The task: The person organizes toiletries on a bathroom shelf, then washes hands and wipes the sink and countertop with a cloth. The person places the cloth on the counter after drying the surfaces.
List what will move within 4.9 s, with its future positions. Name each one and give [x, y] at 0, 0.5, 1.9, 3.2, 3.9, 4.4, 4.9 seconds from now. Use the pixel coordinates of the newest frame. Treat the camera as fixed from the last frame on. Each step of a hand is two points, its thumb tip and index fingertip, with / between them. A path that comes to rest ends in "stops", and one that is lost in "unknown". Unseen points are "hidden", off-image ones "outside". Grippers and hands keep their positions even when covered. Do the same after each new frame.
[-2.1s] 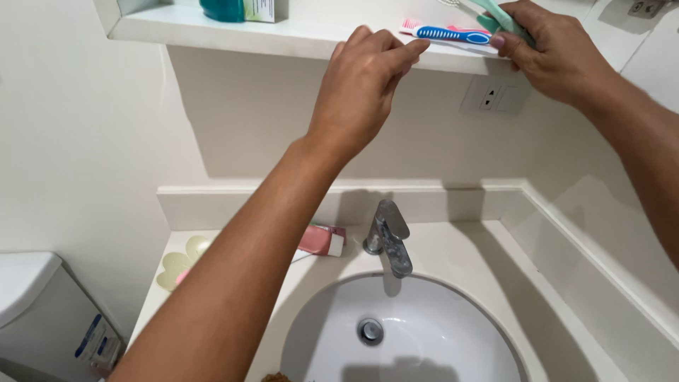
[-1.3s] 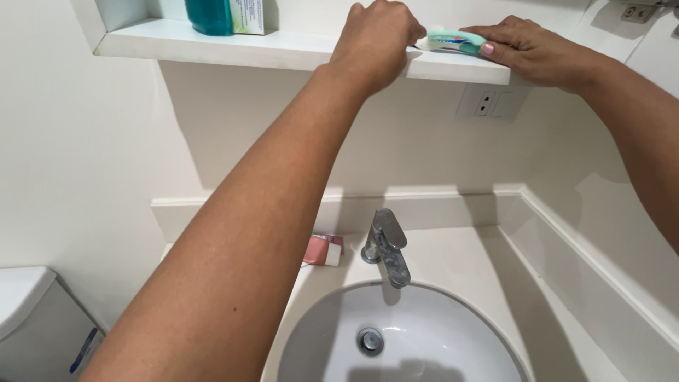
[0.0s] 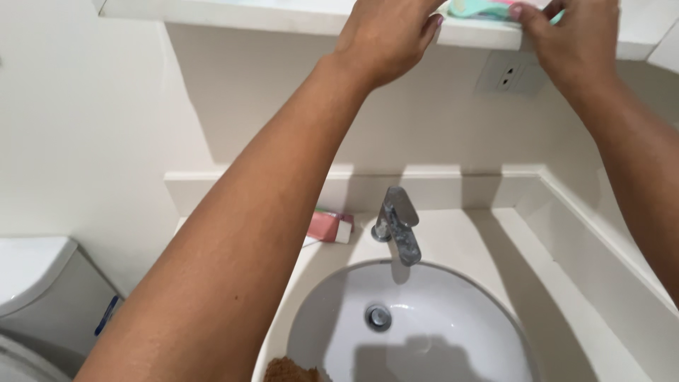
bunch of toothbrushes (mint green, blue and pink): [496, 8] hidden hidden [521, 9] stops
pink tube with white cap: [327, 227] [327, 227] [327, 227] [337, 225] [399, 31] outside outside
white toothpaste tube with red trim: hidden hidden [273, 243] [309, 236] [327, 223] [346, 171] [312, 116]
left hand: [433, 22]/[439, 7] [373, 79]/[412, 25] [305, 253]/[313, 226] [315, 253]/[297, 237] [333, 248]/[312, 224] [353, 209]/[334, 167] [331, 164]/[301, 114]
right hand: [516, 15]/[539, 19] [460, 80]/[467, 56] [340, 247]/[343, 221] [340, 251]/[341, 237] [373, 82]/[380, 67] outside outside

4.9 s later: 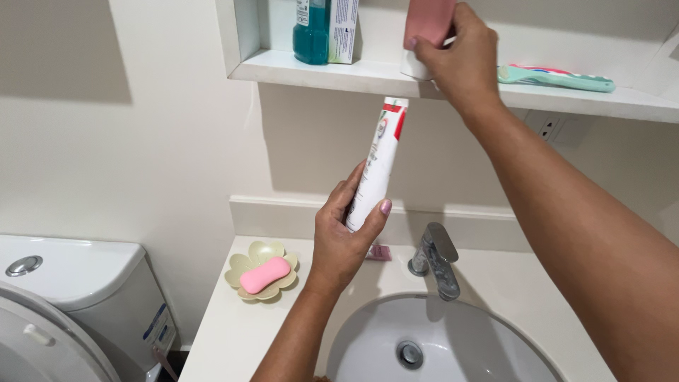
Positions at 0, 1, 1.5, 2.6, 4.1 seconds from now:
pink tube with white cap: [426, 27] outside hidden [370, 7] [370, 7]
white toothpaste tube with red trim: [378, 164] [377, 71] [361, 33] [426, 14] [430, 18]
left hand: [390, 203]/[367, 161] [389, 111]/[359, 75] [375, 58]/[345, 31] [433, 55]/[420, 1] [401, 48]/[397, 38]
right hand: [415, 43]/[434, 29] [373, 44]/[379, 39] [372, 40]/[375, 36] unknown

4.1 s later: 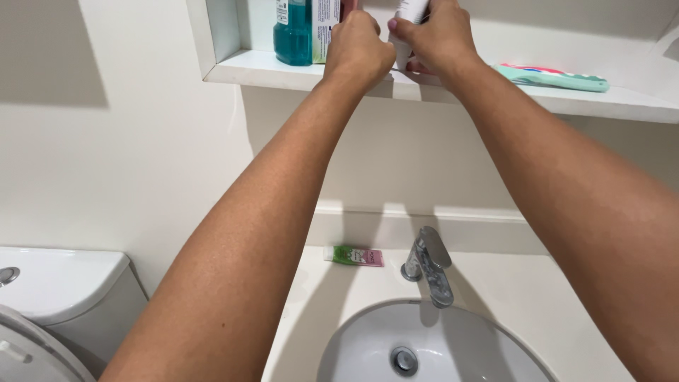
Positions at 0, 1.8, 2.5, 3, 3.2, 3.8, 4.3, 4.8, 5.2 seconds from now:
green and pink tube: [354, 256] [354, 256] [354, 256] [354, 256] [354, 256] [348, 250] [358, 249] [333, 254] [377, 251]
left hand: [380, 49]/[376, 40] [384, 132]/[390, 88] [352, 285]/[340, 246] [346, 288]/[328, 264] [344, 287]/[328, 265] [341, 286]/[327, 265] [327, 285]/[314, 260] stops

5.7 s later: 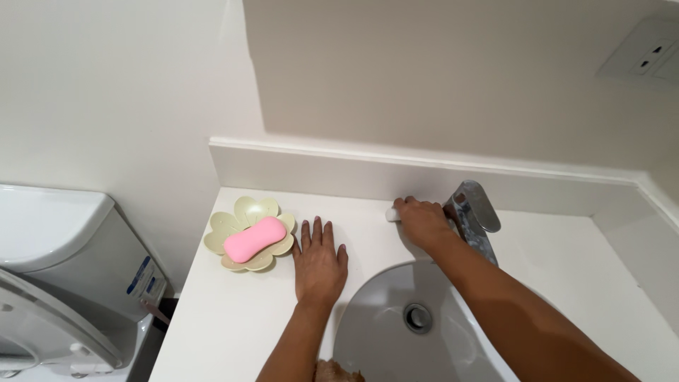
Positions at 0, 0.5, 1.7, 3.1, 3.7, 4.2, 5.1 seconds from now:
green and pink tube: [397, 214] [374, 217] hidden hidden hidden outside outside
left hand: [342, 248]/[326, 223] [377, 226]/[366, 203] outside outside [450, 66]/outside [293, 263]/[263, 229] [253, 242]/[228, 232]
right hand: [408, 219]/[402, 210] [387, 217]/[377, 209] outside outside outside [333, 266]/[341, 240] [287, 238]/[296, 219]

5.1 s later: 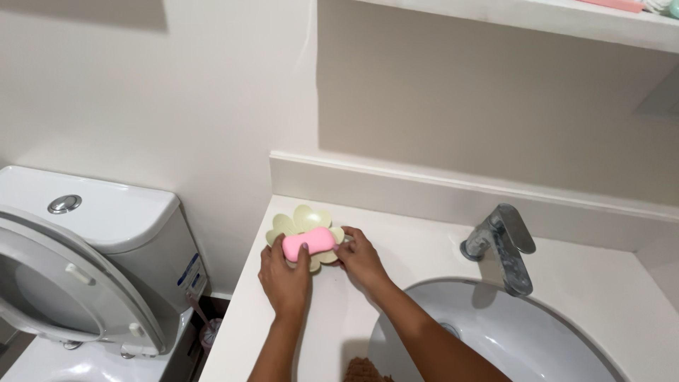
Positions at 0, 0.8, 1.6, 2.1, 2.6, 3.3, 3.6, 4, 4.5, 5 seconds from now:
flower-shaped dish with pink soap: [306, 240] [314, 242] [314, 256] [318, 271] stops
brown cloth: [365, 371] [365, 371] [365, 371] outside outside outside outside outside outside outside
left hand: [304, 247]/[281, 236] [314, 252]/[284, 236] [320, 263]/[288, 242] [323, 285]/[294, 249] outside outside outside outside outside unknown
right hand: [333, 246]/[341, 230] [343, 254]/[349, 233] [333, 321]/[334, 301] outside outside outside unknown

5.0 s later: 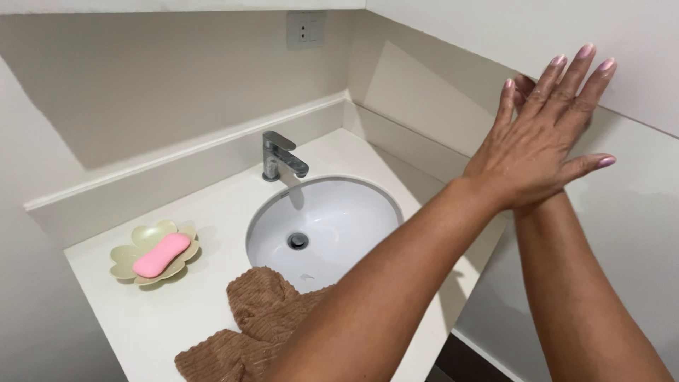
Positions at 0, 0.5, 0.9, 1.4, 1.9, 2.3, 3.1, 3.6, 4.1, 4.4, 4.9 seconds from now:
mirrored cabinet door: [552, 37] [539, 35] [506, 21] [471, 33] [432, 17] [346, 10] [196, 5] outside outside outside [175, 35]
left hand: [618, 163]/[611, 70] [611, 153]/[584, 54] [613, 178]/[566, 47] [575, 186]/[510, 49] [451, 178]/[417, 42] [302, 125]/[275, 16] [132, 77]/outside [59, 55]/outside [70, 43]/outside [96, 43]/outside [99, 55]/[86, 31]
right hand: [569, 86]/[566, 77] [581, 123]/[554, 83] [592, 143]/[536, 78] [525, 146]/[488, 88] [474, 149]/[451, 89] [338, 88]/[351, 72] [177, 70]/[207, 16] [168, 63]/[184, 1] [161, 54]/outside [166, 50]/outside [148, 64]/[162, 19]

